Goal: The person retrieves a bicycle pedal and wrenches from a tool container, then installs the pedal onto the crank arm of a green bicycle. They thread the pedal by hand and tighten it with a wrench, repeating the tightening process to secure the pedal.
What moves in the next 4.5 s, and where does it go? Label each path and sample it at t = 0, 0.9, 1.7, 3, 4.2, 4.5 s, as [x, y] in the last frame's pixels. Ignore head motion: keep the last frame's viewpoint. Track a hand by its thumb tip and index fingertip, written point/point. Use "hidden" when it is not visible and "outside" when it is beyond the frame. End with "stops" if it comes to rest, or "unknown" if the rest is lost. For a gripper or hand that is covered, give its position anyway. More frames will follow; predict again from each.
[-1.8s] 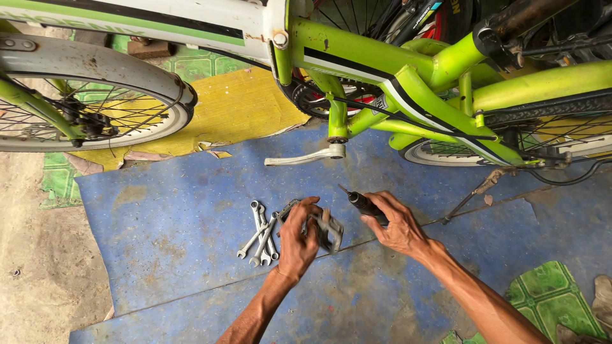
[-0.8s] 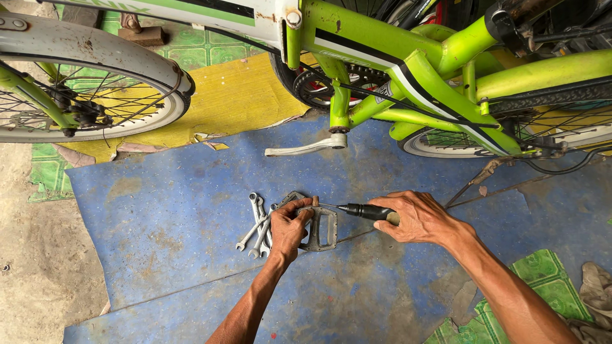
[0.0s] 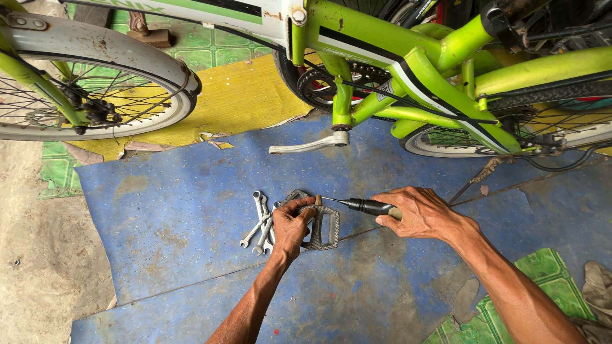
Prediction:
black oil bottle: [375, 207] [381, 211] [389, 185] [409, 188] stops
grey bicycle pedal: [321, 228] [326, 230] [321, 228] [318, 223] [275, 186] [276, 185]
left hand: [312, 210]/[314, 201] [318, 212]/[319, 203] [308, 209]/[312, 199] [303, 195]/[315, 198] [271, 160]/[271, 166] [272, 159]/[272, 164]
right hand: [381, 222]/[370, 200] [386, 224]/[379, 202] [384, 190]/[390, 182] [400, 191]/[413, 193] [281, 180]/[282, 182] [282, 179]/[282, 182]

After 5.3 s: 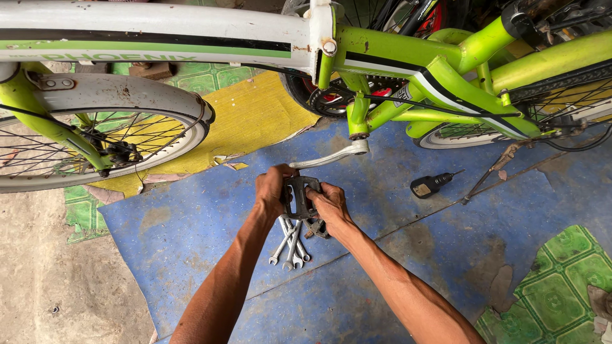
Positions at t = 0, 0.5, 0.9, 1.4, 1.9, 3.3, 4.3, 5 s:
dark bicycle pedal: [317, 226] [317, 226] [317, 226] [317, 226] [317, 226] [327, 212] [340, 231] [340, 231]
silver combination wrench: [299, 245] [299, 245] [299, 245] [299, 245] [299, 245] [299, 245] [289, 236] [346, 177]
right hand: [307, 191]/[305, 192] [305, 192]/[302, 193] [305, 192]/[303, 190] [300, 193]/[302, 187] [302, 192]/[297, 188] [311, 214]/[308, 211] [301, 252]/[302, 244] [382, 186]/[380, 180]

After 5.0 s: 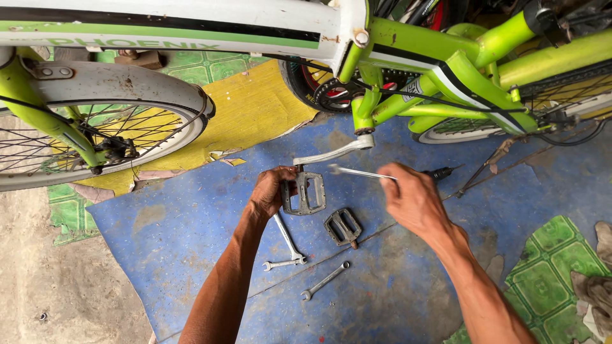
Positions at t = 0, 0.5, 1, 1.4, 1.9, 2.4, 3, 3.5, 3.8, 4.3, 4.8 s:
silver combination wrench: [361, 173] [319, 164] [325, 166] [332, 171] [341, 177] [316, 163] [326, 164] [327, 176] [343, 173] [320, 162] [321, 168]
left hand: [293, 174]/[297, 171] [296, 175]/[298, 171] [297, 174]/[298, 170] [295, 173]/[294, 169] [297, 175]/[296, 170] [299, 175]/[298, 169] [300, 173]/[298, 168] [299, 174]/[292, 163] [301, 175]/[301, 157] stops
right hand: [387, 181]/[384, 176] [352, 162]/[341, 154] [357, 168]/[348, 161] [330, 183]/[319, 179] [367, 182]/[359, 178] [346, 163]/[342, 153] [356, 165]/[346, 158] [346, 182]/[337, 177] [372, 178]/[364, 171] [356, 168]/[347, 155] [356, 173]/[347, 163]

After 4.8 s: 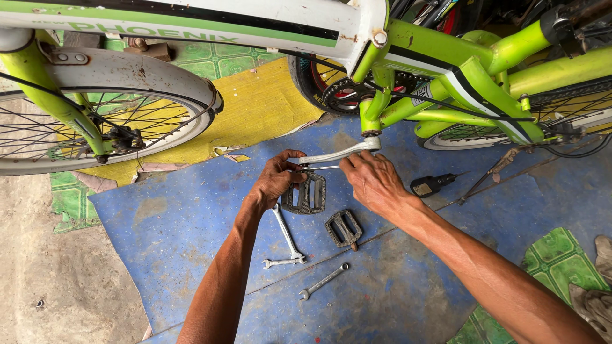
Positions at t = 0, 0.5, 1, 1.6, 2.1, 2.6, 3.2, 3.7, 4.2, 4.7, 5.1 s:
silver combination wrench: [326, 168] [319, 175] [339, 171] [320, 165] [330, 173] [330, 179] [340, 171] [325, 168] [321, 166] [265, 155] [269, 154]
right hand: [360, 175]/[351, 165] [344, 186]/[331, 178] [368, 183]/[359, 171] [345, 169]/[341, 160] [360, 180]/[347, 170] [354, 188]/[341, 181] [373, 181]/[363, 170] [357, 178]/[348, 166] [348, 176]/[339, 159] [267, 163]/[274, 161] [271, 162]/[277, 157]

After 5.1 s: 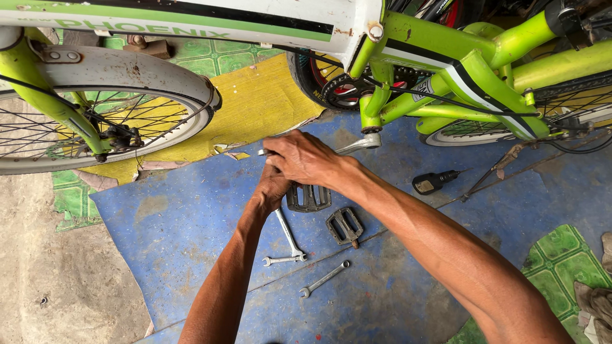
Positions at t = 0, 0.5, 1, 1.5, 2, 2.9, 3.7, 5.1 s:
grey bicycle pedal: [308, 194] [306, 190] [305, 190] [305, 191] [300, 195] [303, 191] [293, 197] [307, 190]
silver combination wrench: [268, 152] [352, 149] [331, 169] [334, 169] [300, 140] [335, 169] [300, 156] hidden
left hand: [306, 165]/[301, 159] [307, 173]/[302, 153] [306, 174]/[304, 155] [306, 174]/[304, 155] [301, 174]/[302, 151] stops
right hand: [270, 160]/[276, 155] [368, 137]/[366, 138] [349, 163]/[349, 166] [351, 163]/[349, 164] [300, 143]/[301, 148] [356, 163]/[351, 166] [298, 158]/[295, 160] [314, 170]/[311, 171]

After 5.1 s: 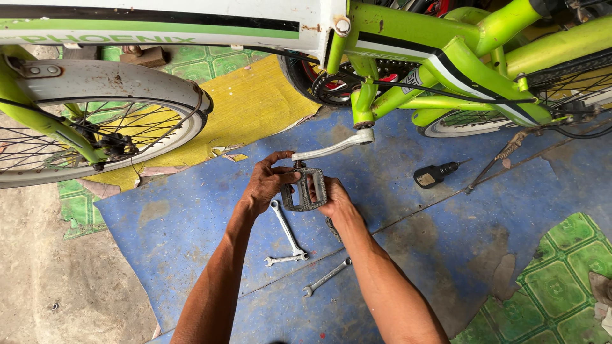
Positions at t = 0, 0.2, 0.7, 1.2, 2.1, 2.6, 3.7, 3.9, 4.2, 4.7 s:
grey bicycle pedal: [304, 189] [304, 190] [286, 200] [300, 189] [301, 189] [296, 192] [301, 189] stops
silver combination wrench: hidden hidden [278, 157] [351, 159] [324, 171] [321, 163] [335, 164] [284, 167] [286, 166] [339, 169]
right hand: [311, 168]/[308, 170] [316, 165]/[312, 167] [279, 165]/[276, 165] [364, 153]/[356, 155] [329, 161]/[323, 162] [315, 162]/[310, 163] [349, 158]/[341, 160] [285, 171]/[282, 170] [284, 168]/[279, 169] [363, 163]/[356, 166]

